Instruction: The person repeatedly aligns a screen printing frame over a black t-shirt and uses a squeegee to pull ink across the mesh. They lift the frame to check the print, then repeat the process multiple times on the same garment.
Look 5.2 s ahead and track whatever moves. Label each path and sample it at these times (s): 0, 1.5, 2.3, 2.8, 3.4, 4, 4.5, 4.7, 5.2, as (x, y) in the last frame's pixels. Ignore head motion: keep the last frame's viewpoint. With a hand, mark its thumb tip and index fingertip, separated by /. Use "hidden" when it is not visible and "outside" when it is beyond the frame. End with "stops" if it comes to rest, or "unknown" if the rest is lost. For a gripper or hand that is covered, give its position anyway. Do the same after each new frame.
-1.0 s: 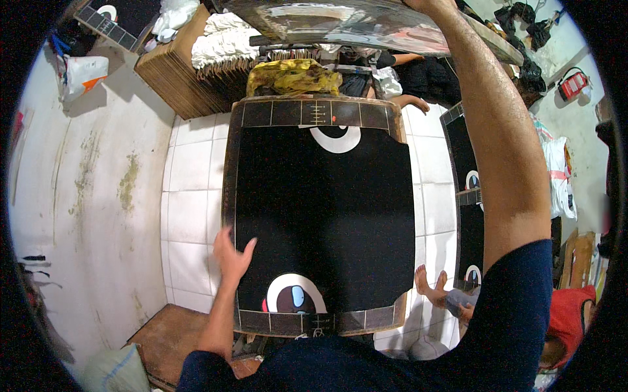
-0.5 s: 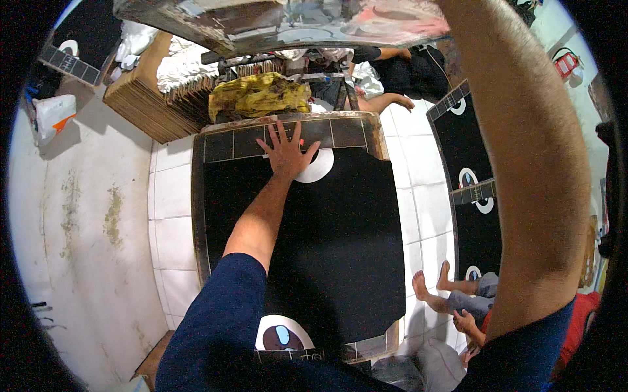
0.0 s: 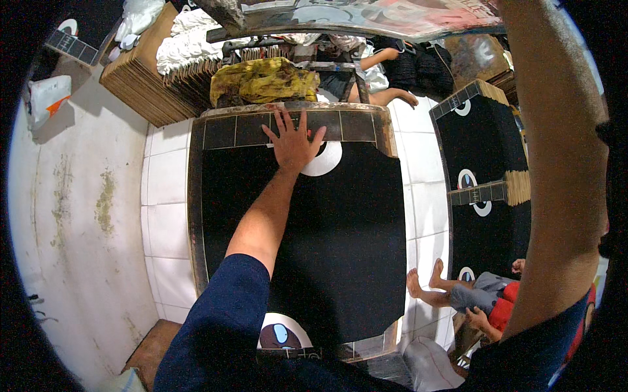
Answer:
metal screen printing frame: hidden (320, 151) (317, 150) (306, 153) (295, 152) (295, 150) (295, 156) (290, 155) (288, 153)
small squeegee with blue ink: hidden (321, 136) (327, 165) (335, 212) stops
wide squeegee with gray ink: hidden (278, 98) (278, 98) (278, 98) (274, 110) (277, 122) (278, 161) (279, 138) (278, 107)
left hand: (321, 130)/(299, 108) (273, 236)/(230, 213) (273, 234)/(232, 211) (276, 236)/(233, 212) (279, 235)/(237, 211) (281, 236)/(238, 212) (275, 231)/(234, 208) stops

